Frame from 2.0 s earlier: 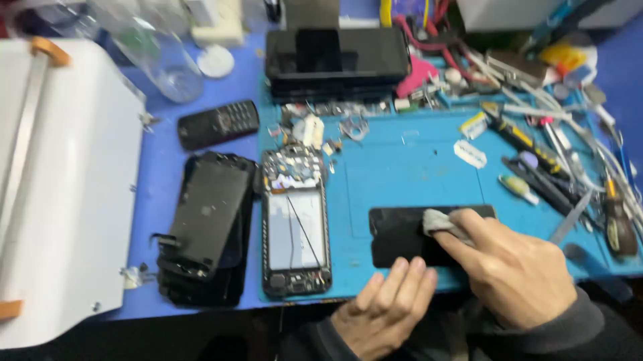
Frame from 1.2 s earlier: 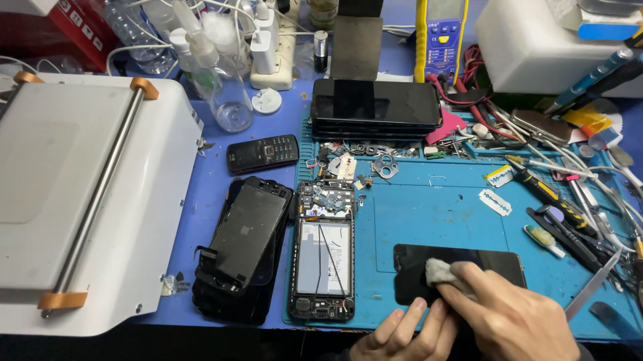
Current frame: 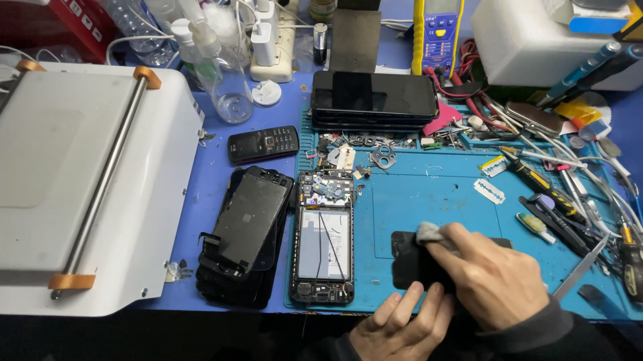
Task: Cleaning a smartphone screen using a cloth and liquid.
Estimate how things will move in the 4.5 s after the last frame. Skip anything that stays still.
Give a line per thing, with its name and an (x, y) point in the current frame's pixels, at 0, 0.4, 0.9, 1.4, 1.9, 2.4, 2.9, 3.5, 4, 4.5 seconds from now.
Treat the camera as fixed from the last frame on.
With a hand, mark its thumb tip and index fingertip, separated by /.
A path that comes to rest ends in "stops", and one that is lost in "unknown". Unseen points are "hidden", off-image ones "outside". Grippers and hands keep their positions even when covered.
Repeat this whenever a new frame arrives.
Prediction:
small grey cleaning cloth: (430, 234) (425, 254) (424, 254) (443, 243) (431, 237) (419, 256) (431, 272) (436, 249) (404, 267) (403, 263)
left hand: (437, 319)/(446, 297) (435, 324)/(444, 300) (436, 323)/(442, 301) (439, 324)/(445, 304) (436, 327)/(444, 304) (430, 334)/(442, 303) (423, 324)/(438, 300) (426, 324)/(439, 302) (427, 333)/(437, 308) (427, 337)/(435, 316)
right hand: (453, 272)/(426, 245) (453, 284)/(430, 260) (445, 282)/(424, 253) (453, 292)/(425, 263) (453, 277)/(429, 250) (451, 289)/(427, 265) (467, 290)/(439, 272) (467, 280)/(443, 263) (437, 283)/(411, 265) (432, 278)/(409, 263)

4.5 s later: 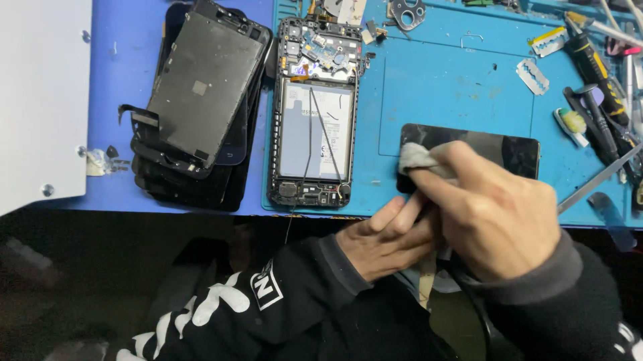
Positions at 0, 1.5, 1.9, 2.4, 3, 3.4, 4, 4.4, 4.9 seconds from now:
small grey cleaning cloth: (417, 158) (416, 157) (416, 143) (417, 137) (419, 170) (410, 165) (406, 134) (407, 138) (410, 152)
right hand: (450, 178)/(426, 158) (441, 193)/(410, 163) (439, 186)/(411, 151) (436, 178)/(412, 151) (446, 201)/(417, 175) (435, 189)/(409, 169) (430, 180)/(402, 143) (431, 181)/(401, 145) (436, 191)/(400, 152)

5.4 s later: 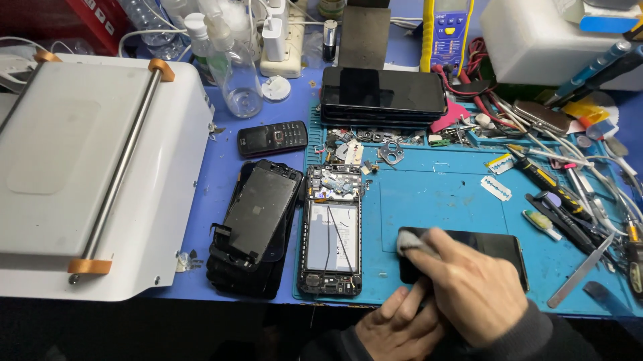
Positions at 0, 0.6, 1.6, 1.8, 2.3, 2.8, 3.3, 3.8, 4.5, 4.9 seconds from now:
small grey cleaning cloth: (410, 242) (409, 235) (409, 233) (408, 242) (408, 239) (406, 244) (407, 255) (424, 246) (410, 229) (409, 248)
left hand: (435, 326)/(440, 304) (437, 331)/(441, 308) (435, 334)/(442, 311) (436, 329)/(442, 306) (433, 328)/(439, 305) (432, 334)/(441, 309) (433, 330)/(441, 306) (437, 324)/(441, 304) (434, 340)/(441, 313) (433, 336)/(446, 310)
right hand: (436, 276)/(411, 252) (434, 270)/(409, 244) (431, 271)/(405, 242) (436, 267)/(409, 236) (436, 276)/(407, 247) (436, 278)/(406, 248) (437, 282)/(409, 254) (444, 281)/(418, 248) (432, 263)/(407, 234) (436, 278)/(412, 256)

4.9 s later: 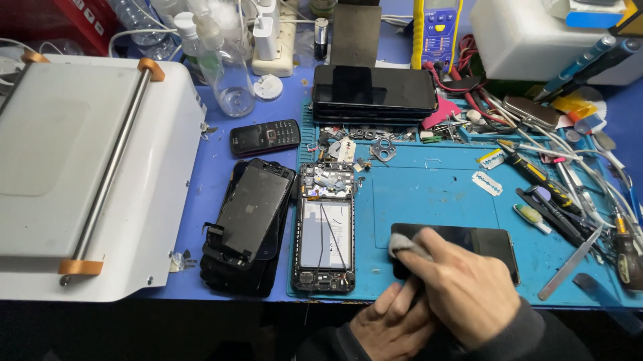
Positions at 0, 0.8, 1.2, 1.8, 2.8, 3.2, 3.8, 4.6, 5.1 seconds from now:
small grey cleaning cloth: (402, 244) (403, 252) (419, 230) (417, 242) (402, 245) (397, 250) (397, 250) (404, 239) (401, 248)
left hand: (427, 330)/(439, 304) (428, 325)/(436, 300) (429, 327)/(438, 299) (428, 334)/(438, 304) (430, 335)/(437, 314) (428, 339)/(436, 317) (428, 342)/(434, 321) (424, 331)/(434, 307) (427, 326)/(429, 305)
right hand: (429, 273)/(406, 251) (430, 274)/(398, 245) (435, 270)/(409, 237) (436, 275)/(409, 247) (424, 271)/(403, 252) (425, 277)/(400, 259) (416, 276)/(397, 258) (420, 268)/(399, 245) (422, 275)/(400, 248)

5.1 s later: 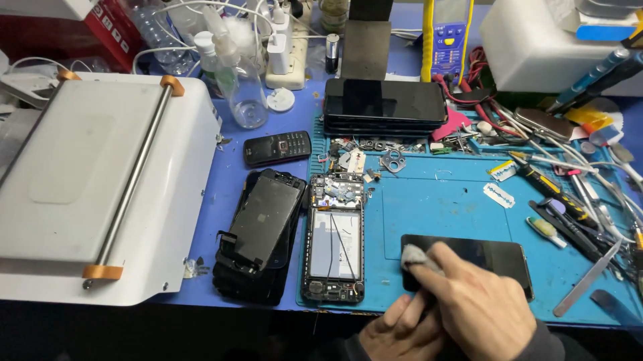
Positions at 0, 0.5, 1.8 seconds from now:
small grey cleaning cloth: (415, 256) (418, 242) (410, 239)
right hand: (437, 284)/(413, 256) (440, 279)/(414, 251) (441, 277)/(411, 243)

